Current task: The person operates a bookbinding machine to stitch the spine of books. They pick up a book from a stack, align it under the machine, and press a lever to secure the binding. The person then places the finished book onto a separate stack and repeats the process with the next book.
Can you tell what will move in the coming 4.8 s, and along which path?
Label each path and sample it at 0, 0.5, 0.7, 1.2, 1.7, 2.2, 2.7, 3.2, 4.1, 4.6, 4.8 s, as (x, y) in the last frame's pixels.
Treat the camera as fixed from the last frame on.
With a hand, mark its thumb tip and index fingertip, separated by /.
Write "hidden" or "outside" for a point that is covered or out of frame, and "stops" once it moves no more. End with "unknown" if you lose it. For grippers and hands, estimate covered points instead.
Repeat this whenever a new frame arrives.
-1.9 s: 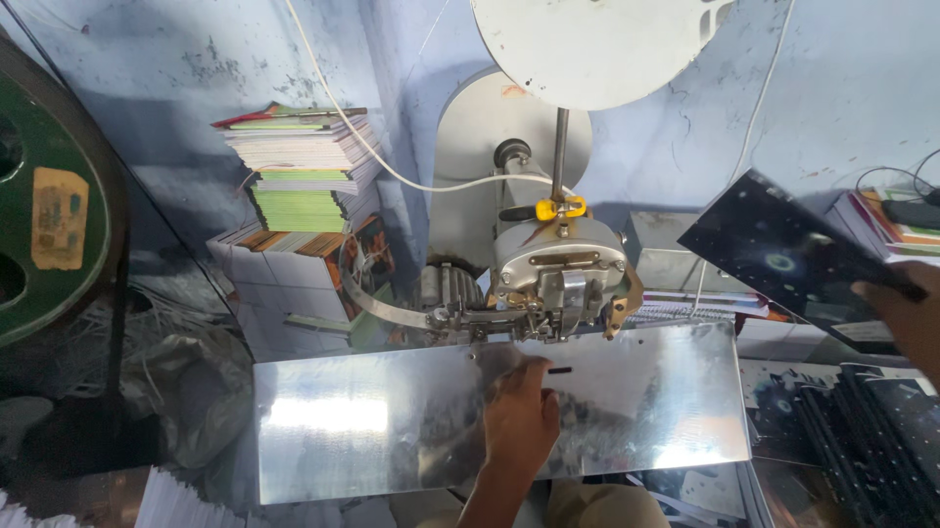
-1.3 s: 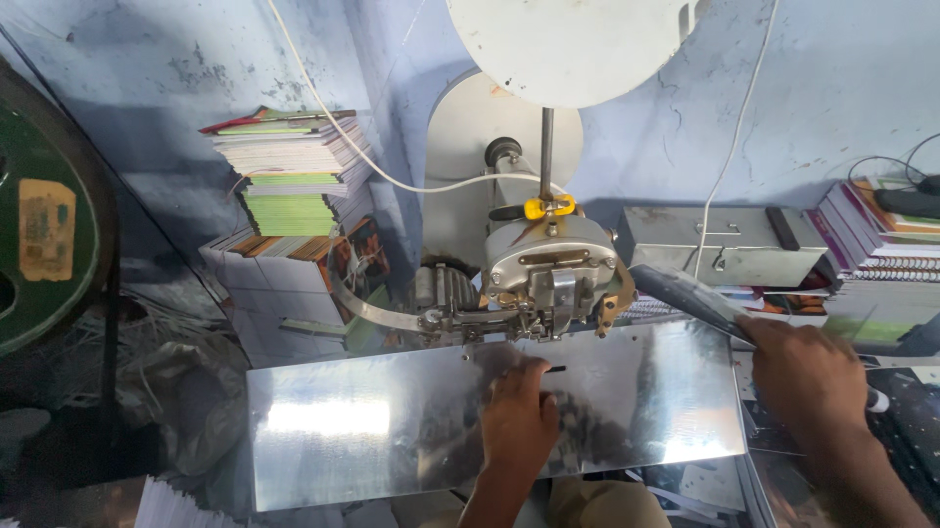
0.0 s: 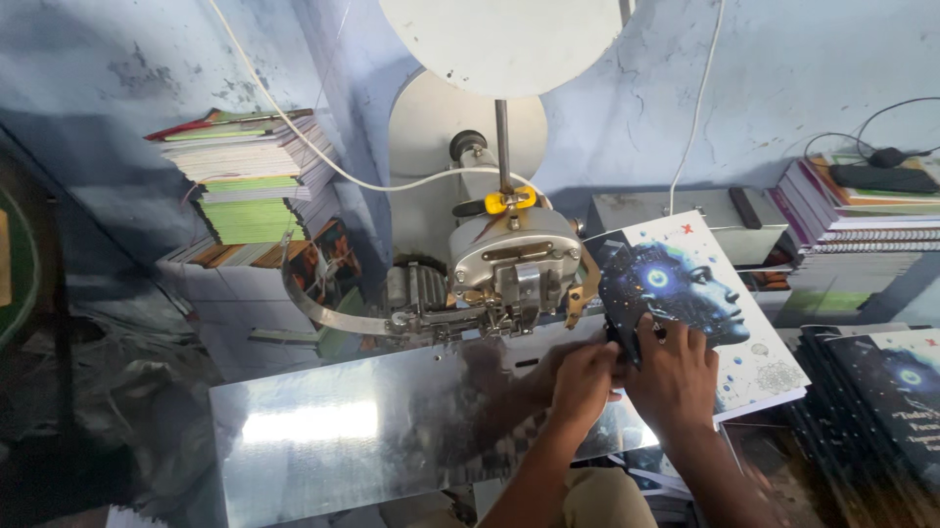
notebook with blue robot-face cover: (693, 320) (694, 320) (692, 320) (695, 322) (696, 326) (702, 332) (741, 349) (811, 368) (791, 407) (717, 437) (703, 445)
left hand: (611, 350)/(625, 360) (628, 335)/(645, 346) (630, 334)/(645, 349) (633, 334)/(649, 347) (634, 339)/(647, 349) (637, 342)/(652, 354) (651, 367)/(642, 385) (612, 386)/(605, 399) (608, 381)/(594, 399) (609, 388)/(586, 412) (606, 390)/(589, 409)
right hand: (628, 363)/(649, 314) (629, 371)/(646, 319) (627, 374)/(646, 322) (669, 417)/(676, 383) (708, 424)/(742, 428) (721, 425)/(709, 409) (749, 448)/(741, 430) (813, 467)/(810, 446) (788, 499)/(792, 476) (726, 498)/(718, 493) (709, 493)/(703, 490)

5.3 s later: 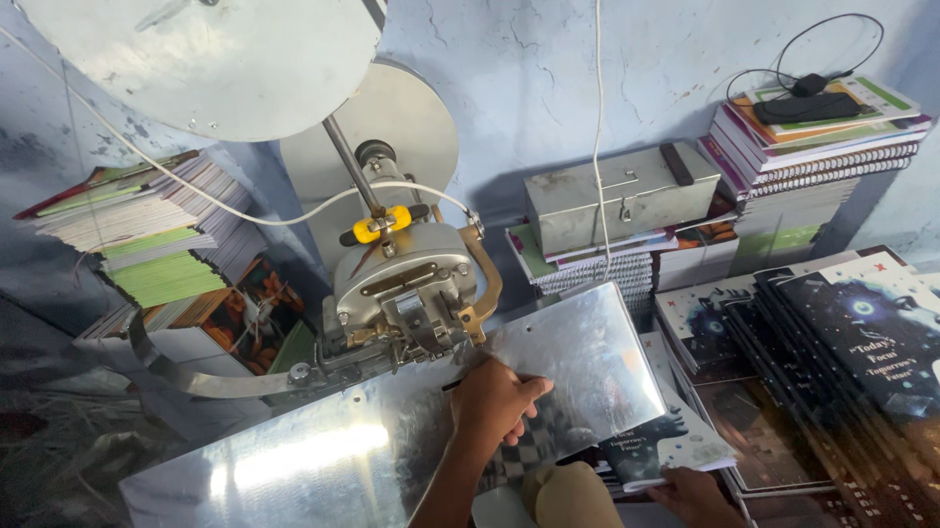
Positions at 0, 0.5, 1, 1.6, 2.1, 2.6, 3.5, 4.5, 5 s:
notebook with blue robot-face cover: (651, 421) (670, 404) (680, 406) (683, 414) (686, 422) hidden hidden hidden hidden
left hand: (548, 384)/(537, 405) (552, 384)/(532, 415) (553, 386)/(531, 417) (554, 384)/(538, 412) (554, 384)/(540, 407) (552, 384)/(542, 405) (548, 385)/(528, 403) (412, 429)/(360, 399) (391, 461)/(326, 411)
right hand: (648, 490)/(660, 477) (636, 406)/(621, 404) (618, 449)/(629, 449) (662, 422)/(667, 405) (702, 317)/(679, 313) (632, 307)/(620, 295) (556, 324)/(562, 296) stops

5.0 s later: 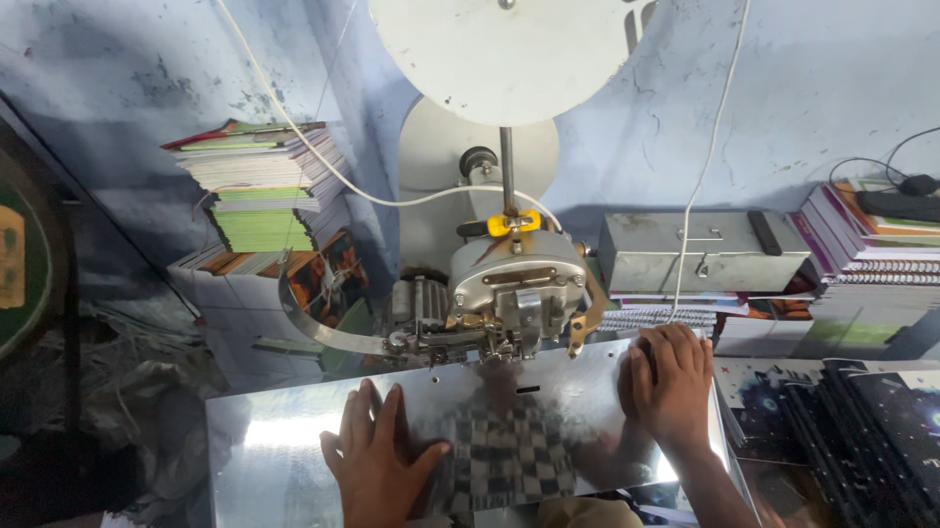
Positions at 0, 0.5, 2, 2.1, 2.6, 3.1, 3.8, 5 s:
left hand: (444, 449)/(392, 385) (411, 468)/(389, 397) (342, 466)/(320, 405) (334, 470)/(320, 409) (323, 481)/(314, 428) (220, 496)/(181, 452) outside outside
right hand: (636, 355)/(644, 331) (620, 379)/(636, 344) (412, 423)/(402, 399) (404, 424)/(392, 398) (355, 429)/(365, 362) (360, 420)/(369, 360) (366, 420)/(379, 355) (366, 420)/(377, 355)

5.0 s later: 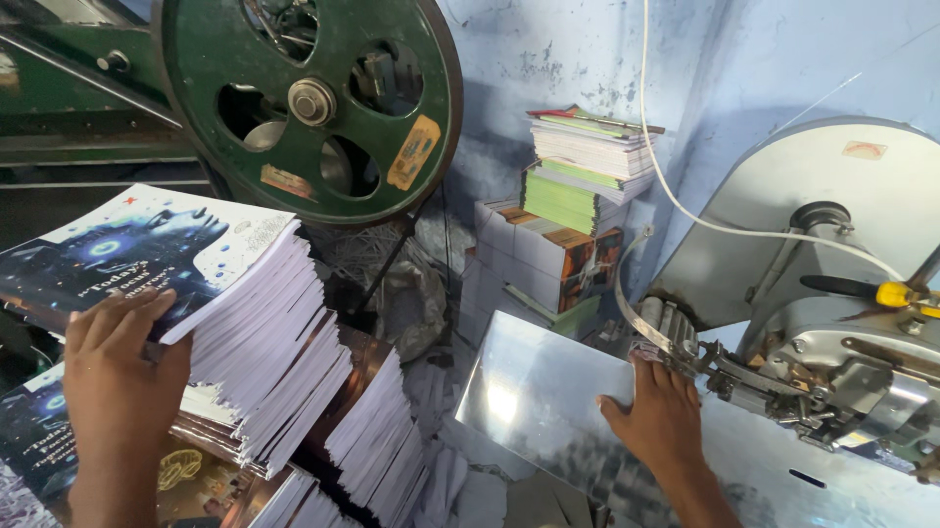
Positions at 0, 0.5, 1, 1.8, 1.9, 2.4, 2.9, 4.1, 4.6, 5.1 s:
notebook with blue robot-face cover: (139, 261) (158, 272) (162, 281) (129, 300) (126, 308) (142, 322) (209, 320) (464, 361) (539, 400) (597, 419)
left hand: (181, 333)/(166, 301) (193, 351)/(194, 318) (210, 365)/(222, 321) (241, 386)/(250, 339) (255, 385)/(261, 341) (279, 416)/(285, 370) (307, 413)/(292, 373) (360, 421)/(366, 359) (423, 408)/(417, 382) (488, 428)/(480, 395)
right hand: (603, 401)/(637, 353) (599, 401)/(635, 353) (560, 388)/(567, 360) (429, 335)/(397, 357) (419, 324)/(371, 356) (355, 329)/(318, 347) (371, 352)/(366, 341) (557, 406)/(545, 385) (623, 446)/(609, 419) (678, 470)/(671, 436)

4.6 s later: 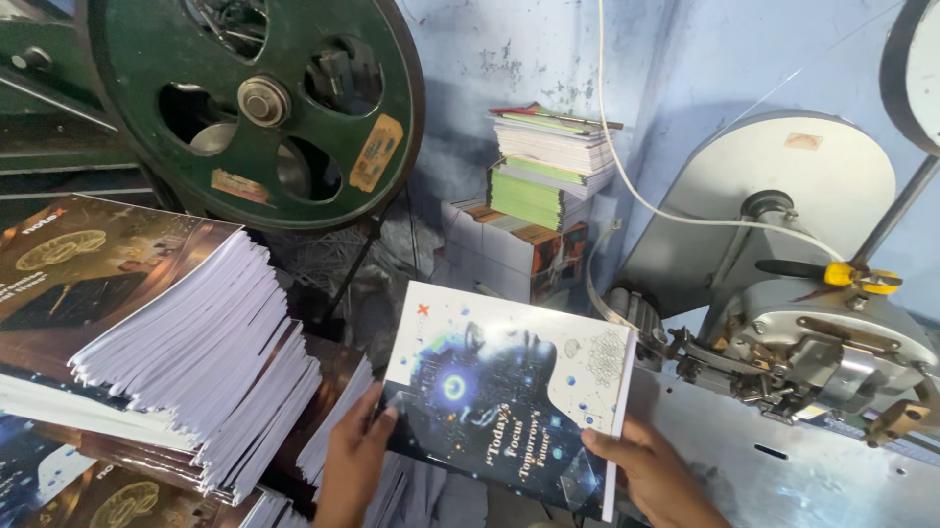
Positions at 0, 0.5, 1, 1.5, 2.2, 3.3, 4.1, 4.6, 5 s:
notebook with blue robot-face cover: (504, 396) (561, 412) (590, 426) (609, 426) (612, 431) (614, 435) (617, 435) (606, 444) (589, 458)
left hand: (391, 412)/(384, 386) (458, 428)/(450, 395) (491, 438)/(480, 406) (556, 394)/(531, 348) (603, 384)/(619, 359) (605, 384)/(606, 367) (528, 400)/(535, 370) (520, 443)/(531, 417) (507, 449)/(515, 431)
right hand: (590, 436)/(577, 410) (644, 455)/(637, 422) (672, 465)/(668, 439) (681, 469)/(678, 444) (684, 475)/(681, 450) (687, 478)/(679, 450) (696, 478)/(690, 449) (693, 477)/(692, 452) (683, 473)/(699, 438)

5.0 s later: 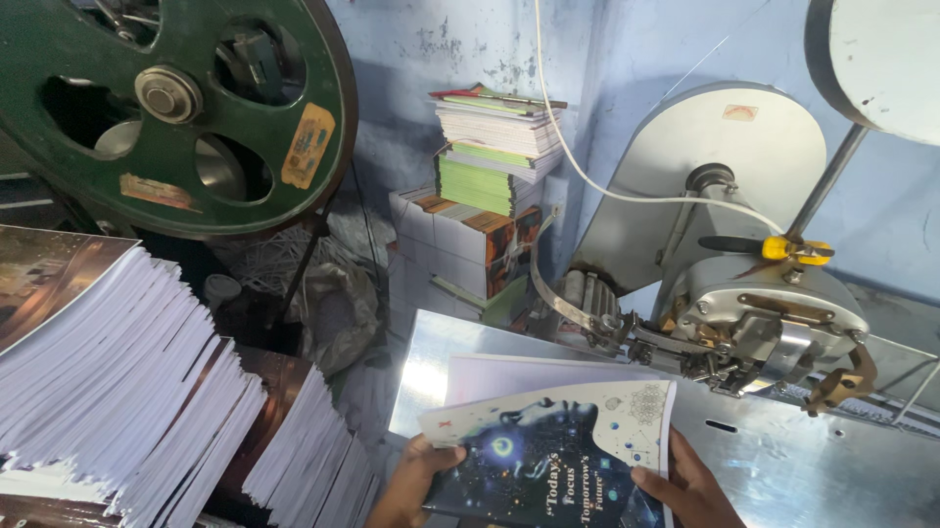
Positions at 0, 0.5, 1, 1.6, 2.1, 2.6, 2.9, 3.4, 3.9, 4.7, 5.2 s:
notebook with blue robot-face cover: (546, 452) (504, 435) (467, 421) (428, 417) (403, 388) (394, 378) (412, 379) (448, 390) (473, 389) (482, 392) (495, 401)
left hand: (463, 452)/(471, 431) (421, 451)/(428, 421) (387, 446)/(396, 420) (341, 447)/(349, 420) (212, 434)/(300, 403) (286, 428)/(288, 398) (314, 390)/(317, 364) (368, 342)/(372, 327) (402, 319)/(381, 289) (419, 323)/(398, 315) (432, 327)/(407, 310)
right hand: (637, 458)/(653, 420) (620, 500)/(604, 449) (579, 487)/(567, 449) (545, 505)/(523, 471) (503, 480)/(481, 431) (491, 435)/(476, 406) (504, 412)/(491, 389) (536, 389)/(523, 384) (554, 367)/(548, 363) (560, 377)/(567, 393) (575, 382)/(589, 407)

